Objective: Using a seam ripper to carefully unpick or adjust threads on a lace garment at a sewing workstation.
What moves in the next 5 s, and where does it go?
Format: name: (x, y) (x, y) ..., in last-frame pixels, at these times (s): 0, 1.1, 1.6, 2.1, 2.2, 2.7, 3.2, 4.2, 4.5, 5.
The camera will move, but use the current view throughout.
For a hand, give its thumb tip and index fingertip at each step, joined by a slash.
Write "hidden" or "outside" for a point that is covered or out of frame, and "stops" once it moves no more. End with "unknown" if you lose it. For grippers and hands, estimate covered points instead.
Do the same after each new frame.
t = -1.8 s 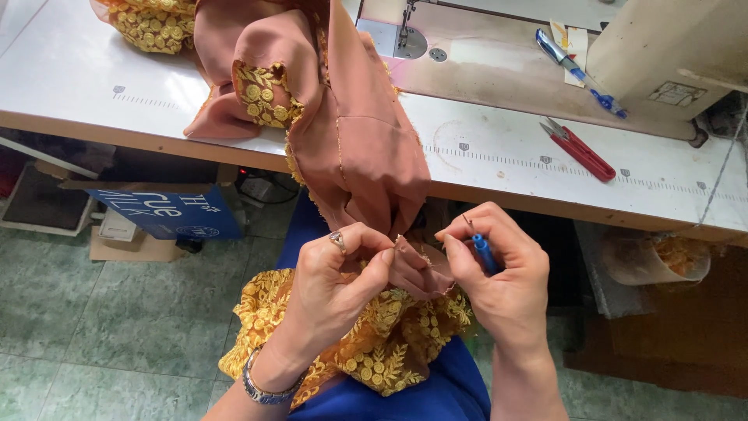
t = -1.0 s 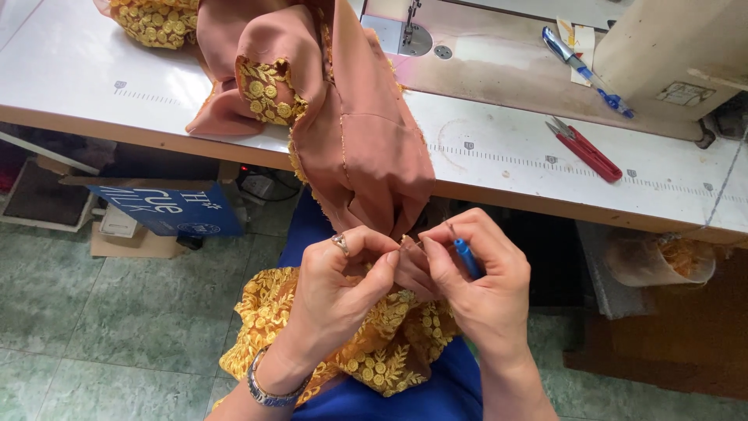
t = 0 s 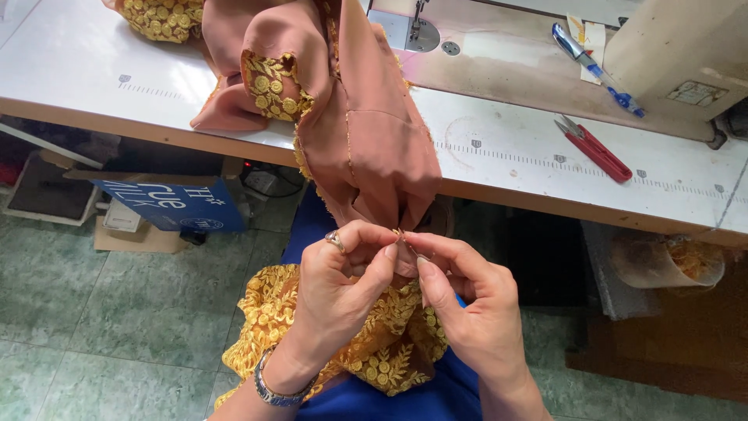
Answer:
blue seam ripper: hidden (451, 267) (464, 256) (465, 256) (471, 257) (458, 274) (460, 282) (465, 297) stops
left hand: (395, 249)/(399, 247) (406, 254)/(407, 257) (405, 254)/(407, 258) (400, 255)/(404, 255) (391, 265)/(413, 273) (409, 258)/(407, 255) (403, 254)/(406, 250) (403, 252)/(406, 251) (402, 252)/(407, 248) (400, 253)/(402, 245)
right hand: (422, 266)/(408, 239) (419, 255)/(416, 247) (435, 241)/(435, 240) (419, 254)/(430, 255) (422, 253)/(432, 254) (418, 258)/(416, 256) (438, 266)/(421, 244) (426, 268)/(417, 244) (425, 265)/(415, 243) (428, 262)/(412, 237)

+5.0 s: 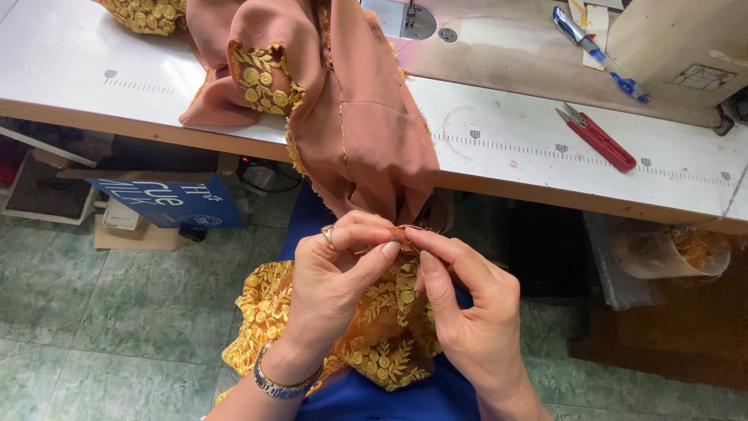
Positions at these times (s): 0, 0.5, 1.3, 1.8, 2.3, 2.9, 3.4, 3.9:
blue seam ripper: (462, 295) (458, 294) (454, 295) (448, 299) (450, 298) (450, 298) (445, 296) (444, 296)

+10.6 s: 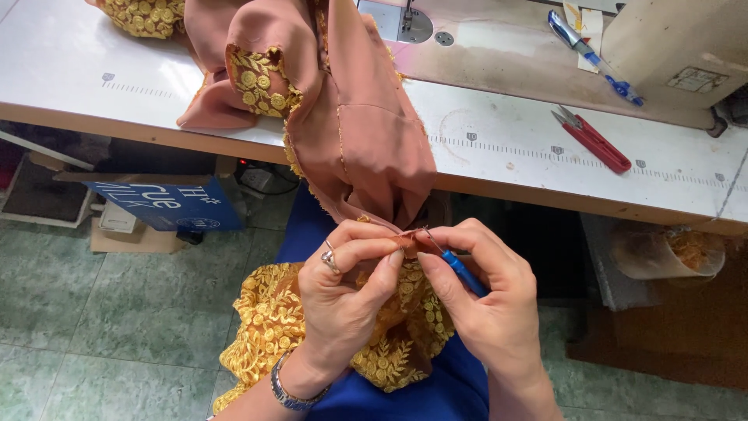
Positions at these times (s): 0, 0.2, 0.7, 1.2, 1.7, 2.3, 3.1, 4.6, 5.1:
blue seam ripper: (459, 269) (456, 265) (460, 260) (506, 241) (575, 160) (597, 157) (607, 152) (480, 287) (470, 282)
pink garment with gold lace: (365, 188) (364, 189) (364, 189) (366, 190) (367, 189) (379, 187) (380, 188) (369, 192) (369, 192)
left hand: (399, 252)/(403, 250) (401, 255)/(407, 253) (402, 255)/(408, 254) (393, 248)/(398, 250) (396, 246)/(401, 248) (402, 247)/(407, 247) (406, 251)/(411, 254) (410, 260)/(417, 256) (416, 260)/(421, 258)
right hand: (422, 256)/(421, 243) (418, 253)/(414, 239) (418, 254)/(421, 252) (479, 225)/(487, 235) (549, 146)/(552, 155) (575, 148)/(564, 155) (580, 162)/(587, 159) (431, 261)/(425, 251) (435, 257)/(428, 252)

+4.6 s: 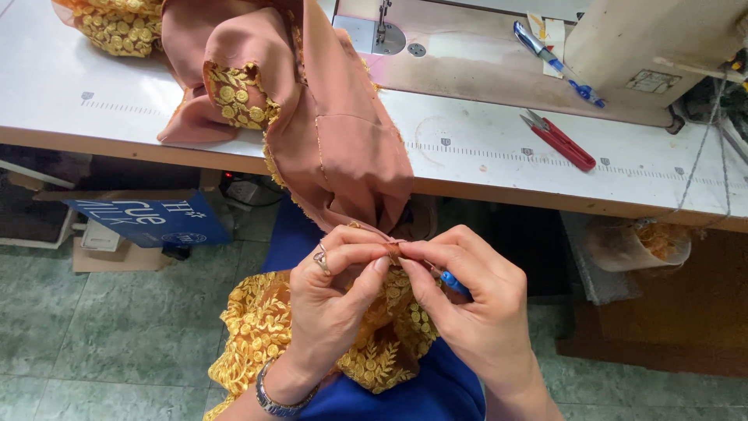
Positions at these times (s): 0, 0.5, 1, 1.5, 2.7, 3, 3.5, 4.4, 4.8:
blue seam ripper: (451, 281) (442, 277) (453, 269) (453, 272) (463, 250) (469, 237) (467, 246) (467, 233) (451, 232)
left hand: (387, 259)/(393, 256) (393, 259)/(397, 257) (388, 259)/(396, 256) (381, 254)/(389, 254) (378, 264)/(378, 272) (373, 261)/(373, 267) (377, 258)/(377, 262) (372, 256)/(375, 217) (374, 218)/(373, 219)
right hand: (406, 259)/(399, 250) (410, 255)/(403, 251) (414, 252)/(407, 252) (405, 258)/(405, 251) (419, 238)/(417, 251) (429, 223)/(423, 235) (417, 241)/(414, 225) (429, 218)/(433, 234) (423, 220)/(404, 225)

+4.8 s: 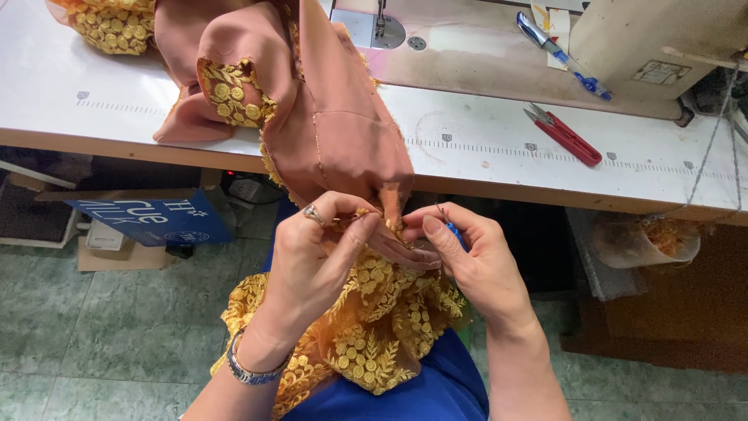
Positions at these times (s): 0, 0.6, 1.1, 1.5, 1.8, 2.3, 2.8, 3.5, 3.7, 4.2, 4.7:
blue seam ripper: (453, 232) (418, 255) (432, 248) (421, 243) (403, 245) (429, 258) (438, 259) (418, 242) (434, 242) (449, 242) (453, 242)
left hand: (373, 218)/(372, 219) (344, 208)/(351, 214) (353, 252)/(353, 232) (330, 255)/(334, 247) (328, 259)/(334, 251) (366, 253)/(381, 205) (352, 207)/(346, 215) (350, 227)/(349, 236) (350, 239)/(353, 217) (364, 249)/(365, 237) (367, 244)/(388, 248)
right hand: (424, 220)/(405, 224) (371, 258)/(377, 233) (384, 248)/(387, 253) (385, 247)/(378, 230) (371, 249)/(369, 244) (392, 261)/(399, 262) (405, 264)/(416, 264) (382, 245)/(368, 231) (393, 241)/(394, 250) (404, 245)/(401, 249) (411, 239)/(418, 255)

